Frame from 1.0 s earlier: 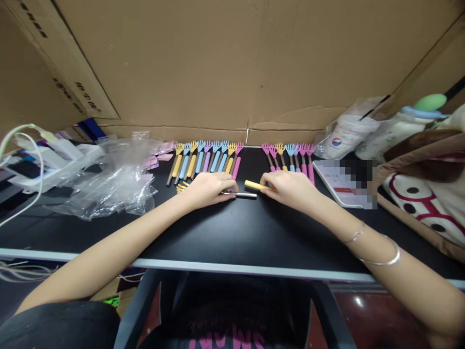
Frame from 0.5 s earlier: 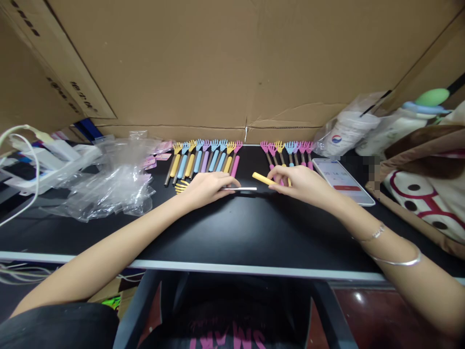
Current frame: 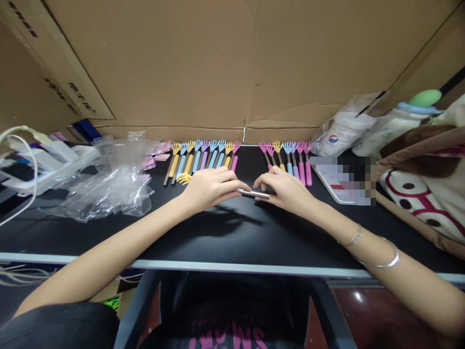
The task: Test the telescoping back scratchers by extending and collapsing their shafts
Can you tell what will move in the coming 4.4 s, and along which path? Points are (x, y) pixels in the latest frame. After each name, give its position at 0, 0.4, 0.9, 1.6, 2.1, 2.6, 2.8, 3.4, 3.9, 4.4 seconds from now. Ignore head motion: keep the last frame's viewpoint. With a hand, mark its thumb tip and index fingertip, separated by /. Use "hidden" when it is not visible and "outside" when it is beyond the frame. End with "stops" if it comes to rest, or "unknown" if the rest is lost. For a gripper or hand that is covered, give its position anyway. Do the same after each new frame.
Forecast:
back scratcher with yellow claw and metal shaft: (227, 188) (282, 169) (277, 151) (280, 151) (274, 154) (259, 180) (258, 181) (239, 181) (217, 176) (213, 172)
yellow handle grip sleeve: (264, 192) (264, 194) (264, 194) (241, 192) (242, 174) (265, 156) (272, 155) (278, 155) (279, 165) (274, 172)
left hand: (242, 193)/(245, 187) (285, 169)/(287, 161) (262, 183)/(262, 175) (240, 190)/(243, 195) (237, 180)/(244, 172) (259, 167)/(267, 161) (264, 164)/(274, 163) (264, 168)/(270, 175) (235, 176)/(245, 168) (228, 173)/(244, 166)
right hand: (257, 196)/(256, 189) (261, 181)/(257, 170) (285, 155)/(282, 157) (286, 155)/(285, 162) (279, 161)/(278, 168) (256, 175)/(256, 181) (254, 179)/(252, 183) (282, 152)/(279, 156) (272, 168)/(272, 166) (267, 176)/(265, 173)

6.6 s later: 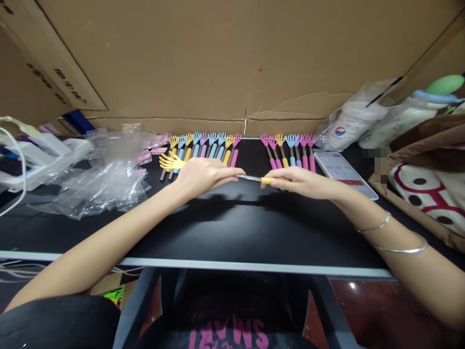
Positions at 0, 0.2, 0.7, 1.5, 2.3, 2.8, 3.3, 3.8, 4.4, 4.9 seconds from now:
right hand: (269, 184)/(263, 189) (268, 184)/(263, 186) (265, 178)/(264, 175) (262, 181)/(261, 180) (265, 179)/(266, 175) (264, 180)/(265, 176) (264, 180)/(264, 174) (262, 183)/(263, 178) (264, 181)/(265, 174) (260, 184)/(259, 180)

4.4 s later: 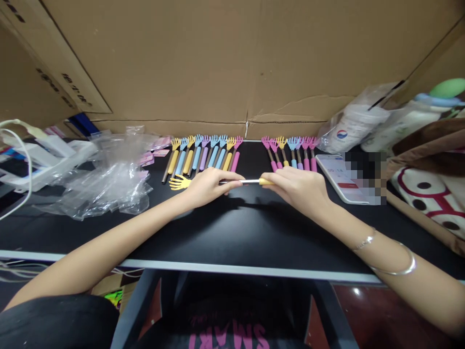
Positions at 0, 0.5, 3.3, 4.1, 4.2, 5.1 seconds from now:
right hand: (265, 184)/(266, 177) (261, 187)/(260, 182) (258, 189)/(261, 186) (259, 190)/(261, 187) (259, 190)/(261, 187) (266, 180)/(269, 176)

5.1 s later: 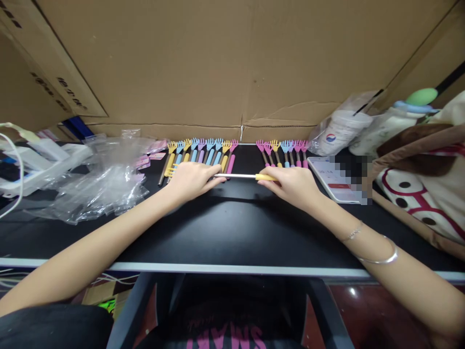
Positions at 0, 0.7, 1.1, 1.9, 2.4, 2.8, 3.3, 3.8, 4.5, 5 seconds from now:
back scratcher with yellow claw and metal shaft: (214, 174) (209, 178) (211, 181) (214, 187) (209, 183) (208, 185) (214, 189) stops
yellow handle grip sleeve: (272, 177) (271, 183) (272, 182) (271, 181) (270, 187) (269, 192) (271, 185) (270, 185) (270, 195) (270, 187)
left hand: (224, 179)/(214, 174) (224, 182)/(210, 181) (225, 185)/(221, 181) (227, 189)/(229, 190) (225, 187)/(222, 182) (227, 190)/(222, 185) (227, 189)/(228, 190) (229, 189)/(229, 190) (230, 194)/(227, 188) (227, 189)/(224, 191)
right hand: (259, 181)/(263, 177) (258, 186)/(261, 187) (258, 185)/(266, 185) (259, 184)/(267, 184) (255, 191)/(261, 193) (254, 193)/(261, 205) (258, 189)/(269, 189) (256, 189)/(268, 187) (256, 197)/(263, 206) (255, 192)/(266, 189)

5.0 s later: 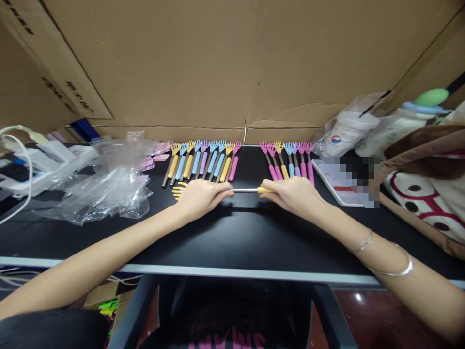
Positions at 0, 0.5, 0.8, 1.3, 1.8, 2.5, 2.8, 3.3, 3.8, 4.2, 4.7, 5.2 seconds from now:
back scratcher with yellow claw and metal shaft: (217, 191) (219, 196) (218, 189) (218, 183) (218, 182) (218, 182) (216, 180) (218, 185) (221, 191) (218, 183) (216, 184) (214, 185)
left hand: (231, 192)/(228, 193) (235, 195)/(234, 206) (232, 190)/(230, 194) (223, 186)/(216, 183) (221, 185)/(215, 185) (223, 184)/(209, 185) (224, 183)/(216, 182) (224, 188)/(214, 187) (227, 191)/(218, 199) (228, 187)/(214, 189) stops
right hand: (259, 194)/(270, 192) (261, 190)/(273, 189) (260, 190)/(269, 189) (269, 187)/(276, 182) (267, 188)/(275, 188) (264, 192)/(275, 200) (262, 193)/(272, 203) (265, 193)/(272, 200) (267, 191)/(279, 190) (267, 189)/(278, 188) (265, 195)/(279, 200) (262, 197)/(276, 202)

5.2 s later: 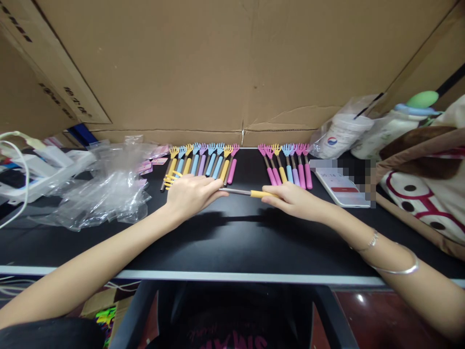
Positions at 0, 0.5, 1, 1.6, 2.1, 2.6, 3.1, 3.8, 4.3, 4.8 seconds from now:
yellow handle grip sleeve: (267, 195) (266, 195) (265, 194) (263, 201) (263, 198) (263, 197) (264, 192) (272, 185) (272, 186) (271, 191)
left hand: (227, 192)/(210, 191) (230, 197)/(218, 204) (230, 195)/(221, 200) (232, 198)/(220, 193) (231, 196)/(220, 192) (232, 199)/(220, 203) (226, 195)/(225, 193) (221, 191)/(216, 188) (222, 190)/(224, 184) (224, 192)/(225, 187)
right hand: (260, 199)/(274, 205) (260, 200)/(276, 198) (259, 197)/(276, 196) (255, 207)/(268, 210) (255, 203)/(263, 199) (256, 200)/(269, 198) (259, 197)/(269, 194) (268, 189)/(275, 185) (266, 189)/(273, 188) (264, 196)/(270, 197)

